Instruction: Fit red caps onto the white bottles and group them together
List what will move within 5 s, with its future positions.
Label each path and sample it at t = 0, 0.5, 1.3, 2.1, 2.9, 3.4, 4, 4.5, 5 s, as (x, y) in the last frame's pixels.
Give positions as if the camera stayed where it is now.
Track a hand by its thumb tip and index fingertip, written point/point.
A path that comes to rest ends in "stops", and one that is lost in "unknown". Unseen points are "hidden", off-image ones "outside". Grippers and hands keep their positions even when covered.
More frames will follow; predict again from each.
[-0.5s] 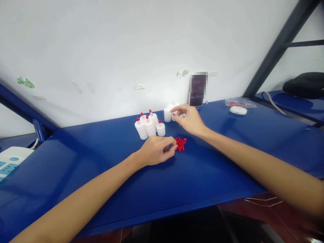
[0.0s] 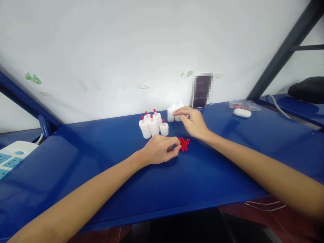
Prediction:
white nozzle bottle top: (178, 116) (165, 120) (164, 123) stops
white nozzle bottle top: hidden hidden hidden hidden hidden (197, 131) (195, 142) (190, 140) (186, 139)
left hand: (177, 147)/(178, 149) (178, 148)/(177, 150) (179, 145)/(177, 146) (170, 131)/(173, 128) (173, 140)/(177, 140) (174, 137)/(177, 130) (177, 139)/(174, 136) (173, 136)/(174, 137) (182, 144)/(182, 143)
right hand: (180, 116)/(173, 117) (171, 123)/(158, 113) (190, 135)/(187, 135) (178, 127)/(179, 128) (188, 124)/(185, 121) (178, 125)/(178, 128) (173, 136)/(173, 140) (174, 126)/(167, 127) (169, 122)/(164, 125)

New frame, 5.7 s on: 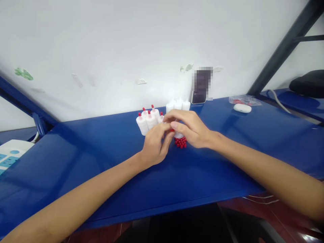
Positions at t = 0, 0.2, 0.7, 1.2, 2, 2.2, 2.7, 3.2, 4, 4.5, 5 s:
white nozzle bottle top: (179, 134) (172, 127) (165, 108) (161, 115) stops
white nozzle bottle top: hidden hidden hidden hidden (187, 107) (186, 109) (182, 114) (182, 116) (181, 125) (179, 130) (177, 130)
small red cap: (172, 130) (164, 124) (165, 103) (160, 109) stops
left hand: (173, 133)/(175, 130) (167, 127)/(167, 126) (182, 151)/(180, 155) (178, 139)/(179, 141) (175, 137)/(176, 133) (171, 137)/(175, 135) (173, 140)/(178, 136) (174, 139)/(177, 139) (171, 132)/(175, 130) (170, 133)/(175, 131) (168, 132)/(172, 131)
right hand: (171, 124)/(167, 128) (170, 133)/(167, 128) (166, 113)/(167, 106) (170, 110)/(170, 109) (186, 105)/(188, 109) (185, 108)/(187, 112) (183, 113)/(185, 118) (175, 121)/(176, 118) (173, 127)/(176, 127) (168, 132)/(178, 133) (164, 132)/(177, 135)

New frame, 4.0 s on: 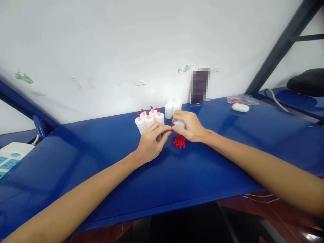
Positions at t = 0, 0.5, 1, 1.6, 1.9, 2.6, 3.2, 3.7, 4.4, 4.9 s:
white nozzle bottle top: (179, 125) (177, 131) (175, 130) (168, 130) (165, 130) (150, 139) stops
white nozzle bottle top: hidden hidden hidden hidden hidden (181, 126) (179, 138) (177, 152) (147, 126) (149, 137)
small red cap: hidden hidden hidden hidden (157, 129) (149, 135) (149, 134) (149, 134) (149, 134) hidden
left hand: (169, 133)/(173, 131) (168, 134)/(173, 132) (167, 132)/(170, 132) (169, 135)/(172, 135) (160, 133)/(160, 131) (146, 137)/(147, 134) (166, 158)/(175, 151) (168, 157)/(177, 155) (143, 130)/(139, 127) (148, 133)/(147, 132)
right hand: (171, 127)/(175, 127) (166, 133)/(176, 134) (162, 133)/(175, 136) (167, 134)/(176, 139) (174, 118)/(172, 123) (174, 119)/(178, 128) (169, 151)/(171, 156) (165, 162)/(172, 155) (180, 122)/(175, 120) (186, 117)/(185, 124)

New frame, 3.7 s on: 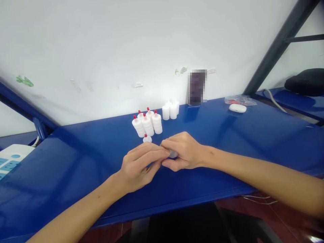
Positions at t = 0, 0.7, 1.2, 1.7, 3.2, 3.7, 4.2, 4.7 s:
white nozzle bottle top: (172, 154) (144, 128) (146, 139) (141, 138) stops
white nozzle bottle top: hidden hidden (184, 119) (178, 117) (173, 142) (172, 146) (174, 151) (160, 137)
small red cap: hidden hidden hidden hidden (163, 144) (159, 142) (155, 140) (151, 138)
left hand: (164, 159)/(172, 157) (140, 132)/(136, 129) (145, 135)/(145, 134) (156, 149)/(162, 143) (159, 147)/(164, 145) (162, 153)/(168, 150) (166, 157)/(171, 155) (153, 141)/(154, 138)
right hand: (161, 163)/(169, 156) (176, 123)/(171, 122) (183, 119)/(181, 125) (176, 120)/(172, 118) (166, 152)/(169, 146) (163, 153)/(171, 150) (168, 157)/(176, 154) (165, 141)/(165, 137)

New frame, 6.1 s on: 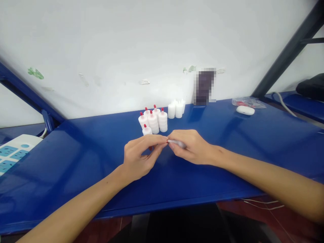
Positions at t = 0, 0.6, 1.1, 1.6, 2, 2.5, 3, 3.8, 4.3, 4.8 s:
white nozzle bottle top: (179, 144) (182, 150) (160, 129) (146, 124) (146, 125) (145, 126) (145, 127) stops
white nozzle bottle top: hidden hidden hidden (188, 113) (182, 115) (183, 129) (186, 138) (187, 140) (181, 140) (179, 139)
left hand: (163, 146)/(167, 144) (169, 155)/(180, 152) (154, 133)/(152, 132) (142, 123)/(138, 121) (142, 124)/(143, 121) (145, 129)/(146, 125) (141, 127)/(142, 123) (141, 125)/(141, 125) (165, 152)/(171, 143) (167, 152)/(171, 148)
right hand: (170, 146)/(169, 149) (170, 157)/(183, 157) (176, 135)/(171, 130) (186, 116)/(181, 114) (183, 121)/(175, 121) (184, 132)/(182, 134) (187, 147)/(184, 147) (187, 148)/(185, 150) (173, 153)/(171, 150) (170, 151)/(168, 148)

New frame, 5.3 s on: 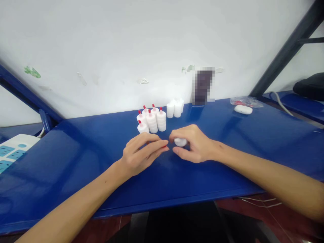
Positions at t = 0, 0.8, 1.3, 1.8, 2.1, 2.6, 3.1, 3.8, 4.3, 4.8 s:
white nozzle bottle top: (181, 142) (171, 141) (164, 140) (140, 120) (141, 121) (141, 124) stops
stack of white bottle tops: hidden hidden hidden hidden hidden (178, 111) (185, 116) (182, 118) stops
small red cap: (167, 145) (159, 142) (155, 139) (133, 115) (139, 117) stops
left hand: (165, 148)/(168, 144) (172, 160)/(176, 154) (158, 141)/(159, 139) (136, 117)/(135, 117) (139, 120)/(139, 116) (172, 150)/(176, 149) (178, 146)/(173, 140) (181, 142)/(173, 140) (180, 140)/(173, 142) (175, 146)/(167, 150)
right hand: (172, 151)/(176, 148) (171, 162)/(179, 162) (172, 142)/(164, 138) (189, 107)/(190, 108) (193, 104)/(193, 102) (179, 108)/(177, 105) (182, 109)/(186, 110) (176, 116)/(177, 113) (177, 119)/(175, 120) (177, 122)/(174, 122)

